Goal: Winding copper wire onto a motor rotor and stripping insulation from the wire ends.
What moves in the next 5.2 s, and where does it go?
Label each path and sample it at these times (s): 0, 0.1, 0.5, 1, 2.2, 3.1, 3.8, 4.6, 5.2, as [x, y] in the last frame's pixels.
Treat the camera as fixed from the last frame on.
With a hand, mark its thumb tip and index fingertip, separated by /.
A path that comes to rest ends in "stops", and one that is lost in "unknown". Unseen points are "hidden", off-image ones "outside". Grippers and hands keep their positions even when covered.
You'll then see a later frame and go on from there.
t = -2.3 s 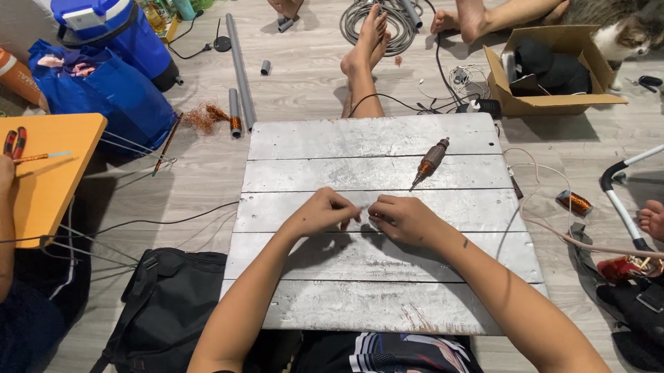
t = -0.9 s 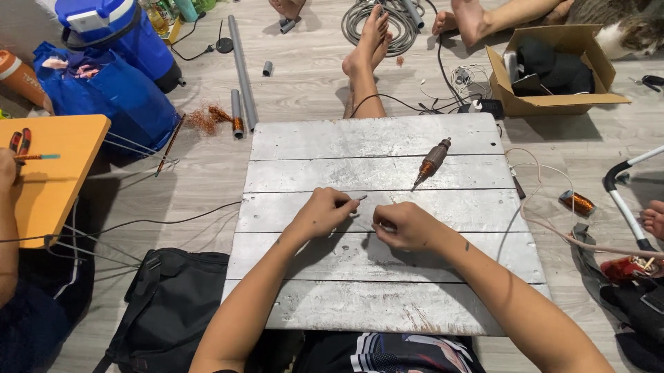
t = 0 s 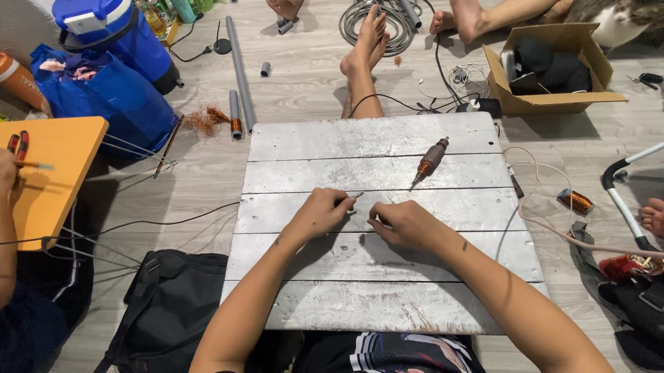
small motor rotor with copper wire: [349, 200] [348, 198] [348, 195] [365, 231] [363, 223] [360, 222] [354, 210] stops
left hand: [352, 200]/[352, 210] [352, 198]/[351, 208] [356, 195]/[355, 210] [368, 236]/[367, 243] [363, 227]/[359, 236] [366, 229]/[359, 231] [362, 213]/[357, 215] [364, 215]/[360, 215] [368, 211]/[365, 212]
right hand: [374, 223]/[377, 220] [374, 218]/[374, 214] [376, 208]/[373, 204] [374, 215]/[373, 212] [375, 215]/[377, 213] [371, 213]/[374, 215] [378, 215]/[377, 209] [370, 214]/[374, 215] [379, 216]/[380, 207]

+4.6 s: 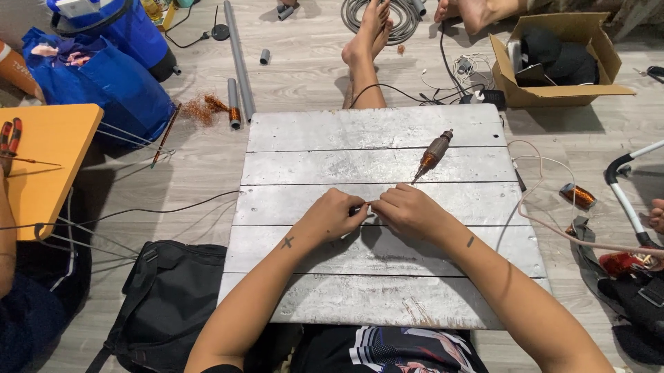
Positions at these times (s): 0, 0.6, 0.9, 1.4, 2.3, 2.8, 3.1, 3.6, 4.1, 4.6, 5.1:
small motor rotor with copper wire: [360, 207] [362, 204] [371, 226] [364, 202] [365, 209] [363, 203] [359, 199] [364, 223] [358, 202] [358, 192] [354, 198]
left hand: [366, 208]/[362, 208] [370, 204]/[368, 206] [376, 230]/[375, 231] [368, 205]/[367, 209] [370, 212]/[370, 223] [367, 207]/[367, 213] [364, 204]/[365, 209] [368, 232]/[369, 234] [359, 205]/[359, 214] [365, 193]/[364, 208] [361, 198]/[359, 212]
right hand: [373, 208]/[377, 208] [382, 209]/[383, 200] [383, 210]/[384, 203] [380, 213]/[382, 211] [385, 210]/[381, 207] [378, 212]/[376, 212] [379, 209]/[378, 206] [378, 211]/[380, 208] [380, 220]/[380, 216] [384, 209]/[370, 200] [374, 208]/[372, 211]

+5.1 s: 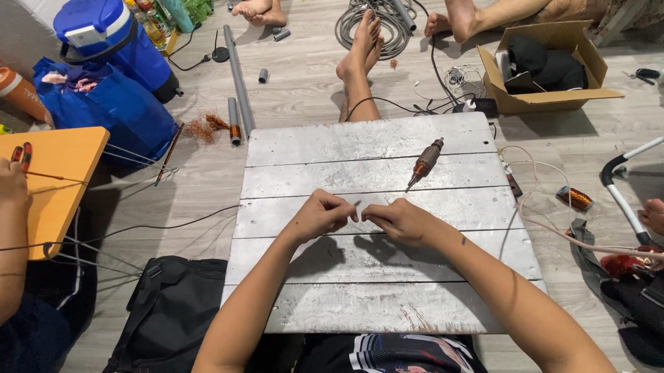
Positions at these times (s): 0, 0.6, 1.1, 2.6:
small motor rotor with copper wire: [349, 208] [362, 240] [350, 210] [358, 222]
left hand: [355, 208]/[354, 222] [370, 247]/[365, 254] [354, 213]/[353, 221] [362, 227]/[360, 231]

